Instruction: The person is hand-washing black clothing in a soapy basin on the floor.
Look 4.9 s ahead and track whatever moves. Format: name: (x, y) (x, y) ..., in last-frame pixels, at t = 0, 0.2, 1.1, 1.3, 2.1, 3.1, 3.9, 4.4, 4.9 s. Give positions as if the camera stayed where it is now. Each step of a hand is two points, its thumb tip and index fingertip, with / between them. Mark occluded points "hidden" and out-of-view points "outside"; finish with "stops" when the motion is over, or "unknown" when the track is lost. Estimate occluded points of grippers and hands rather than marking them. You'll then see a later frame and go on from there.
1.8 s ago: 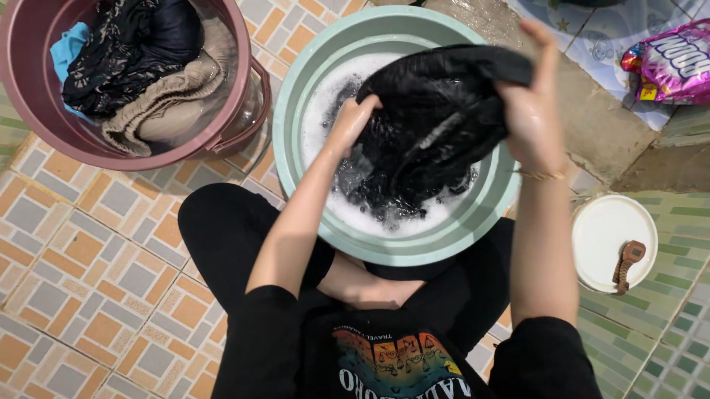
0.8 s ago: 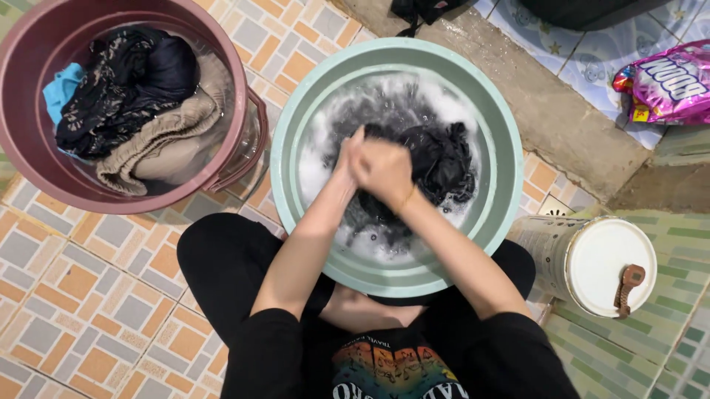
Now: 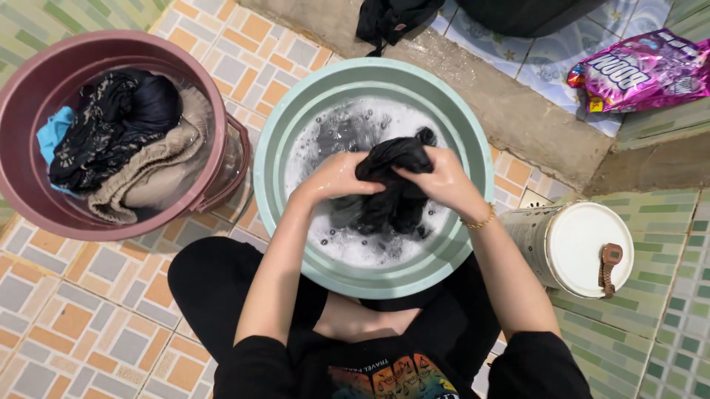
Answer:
black garment with grey trim: (394, 183) (402, 168) (392, 174) (394, 169) (402, 143) (372, 171) (371, 169) (371, 176) (372, 179)
left hand: (379, 191)/(379, 166) (362, 172)/(367, 165) (343, 135)/(361, 143) (333, 147)/(337, 153) (367, 183)/(365, 165) (325, 139)/(339, 145) (345, 156)/(348, 161) (340, 167)/(332, 140) (337, 147)/(341, 151)
right hand: (399, 171)/(400, 163) (425, 127)/(431, 103) (350, 128)/(354, 138) (318, 164)/(324, 169) (412, 122)/(407, 102) (313, 183)/(331, 174) (332, 198)/(363, 163) (388, 154)/(397, 125) (346, 163)/(353, 158)

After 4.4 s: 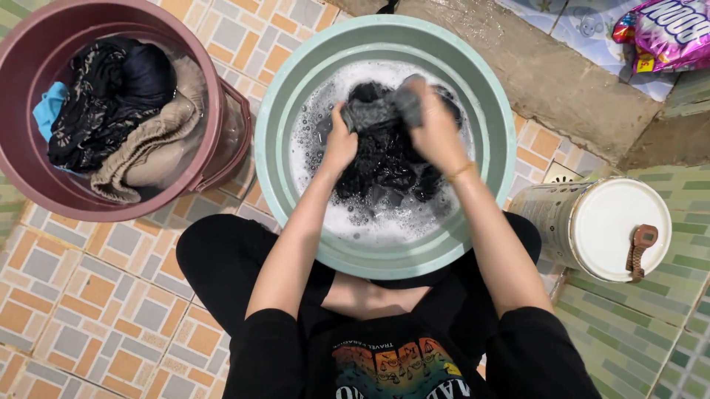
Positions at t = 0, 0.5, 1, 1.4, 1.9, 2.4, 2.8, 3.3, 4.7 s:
black garment with grey trim: (386, 144) (386, 147) (393, 134) (382, 144) (430, 111) (392, 144) (396, 146) (386, 160) (391, 138)
left hand: (350, 135)/(342, 103) (347, 112)/(351, 116) (355, 121)/(362, 124) (384, 105)/(388, 105) (406, 161)/(403, 140) (376, 142)/(375, 133) (363, 137)/(364, 131) (363, 132)/(361, 128) (377, 160)/(378, 143)
right hand: (405, 119)/(415, 84) (358, 131)/(366, 125) (339, 149)/(348, 152) (364, 142)/(384, 98) (449, 72)/(460, 55) (407, 166)/(424, 114) (434, 153)/(425, 130) (371, 144)/(377, 123) (396, 145)/(395, 131)

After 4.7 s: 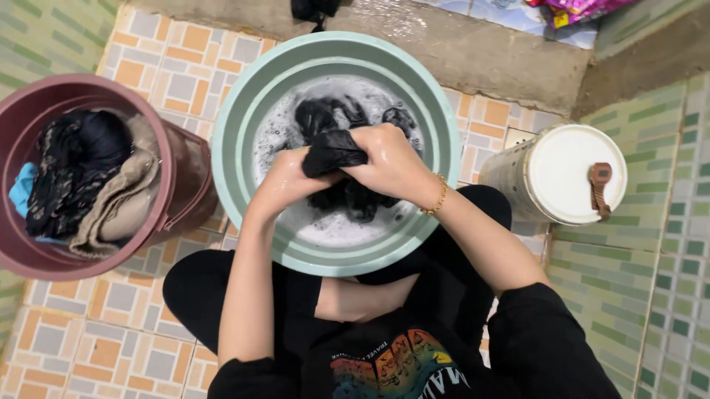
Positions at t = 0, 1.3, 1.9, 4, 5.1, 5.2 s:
black garment with grey trim: (338, 155) (359, 140) (351, 162) (341, 161) (394, 139) (388, 146)
left hand: (334, 178)/(332, 162) (293, 138)/(308, 137) (304, 120)/(314, 132) (295, 139)/(309, 144) (347, 155)/(345, 142) (348, 155)/(343, 141)
right hand: (339, 162)/(336, 149) (300, 170)/(310, 153) (318, 146)/(325, 123) (305, 135)/(309, 133) (414, 93)/(410, 83) (407, 103)/(416, 85)

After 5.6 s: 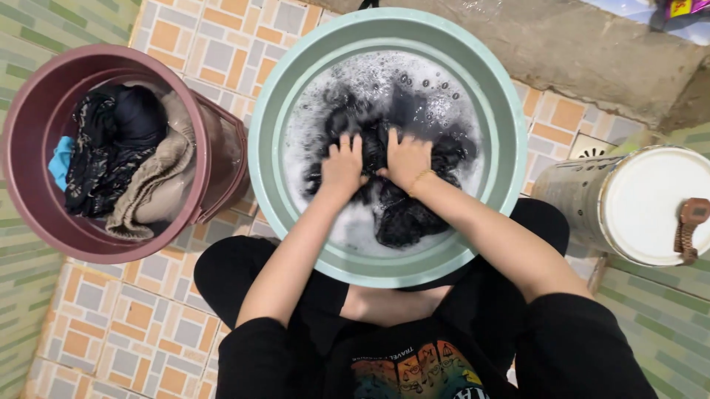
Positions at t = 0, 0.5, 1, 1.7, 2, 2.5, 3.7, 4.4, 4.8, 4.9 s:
black garment with grey trim: (390, 166) (386, 162) (389, 105) (389, 131) (413, 132) (408, 114) (360, 85) (315, 71) (328, 69) (328, 72)
left hand: (362, 175)/(356, 130) (383, 181)/(346, 120) (404, 169)/(389, 127) (402, 157)/(375, 93) (434, 167)/(421, 87) (389, 103)/(382, 73) (405, 100)/(394, 77) (396, 99)/(382, 69) (403, 69)/(392, 52) (400, 68)/(387, 50)
right hand: (380, 170)/(395, 128) (377, 137)/(383, 98) (365, 136)/(361, 78) (416, 195)/(443, 87) (396, 183)/(386, 146) (387, 146)/(392, 107) (372, 156)/(375, 85) (351, 151)/(368, 95) (348, 131)/(362, 102) (349, 135)/(361, 105)

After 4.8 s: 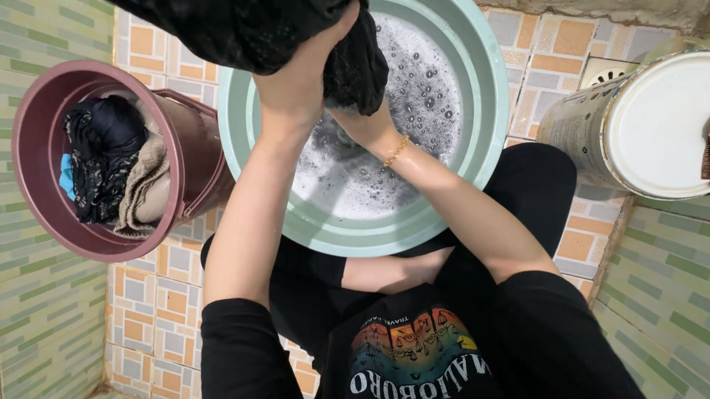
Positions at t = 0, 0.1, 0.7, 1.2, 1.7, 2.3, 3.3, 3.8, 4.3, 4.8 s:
black garment with grey trim: (291, 35) (290, 39) (308, 44) (429, 46) (454, 22) outside outside stops
black bra with straps: hidden hidden hidden hidden hidden outside outside outside outside (341, 95)
left hand: (351, 21)/(337, 3) (345, 21)/(329, 1) (340, 30)/(323, 11) (404, 118)/(380, 73) (416, 101)/(384, 76) outside (209, 13)/(192, 22) (204, 10)/(191, 23) (199, 26)/outside (314, 120)/(302, 92)
right hand: (324, 103)/(335, 68) (324, 107)/(332, 72) (397, 69)/(351, 63) (442, 58)/(403, 47) (429, 64)/(416, 52) (394, 49)/(384, 58) outside outside outside (367, 92)/(354, 40)

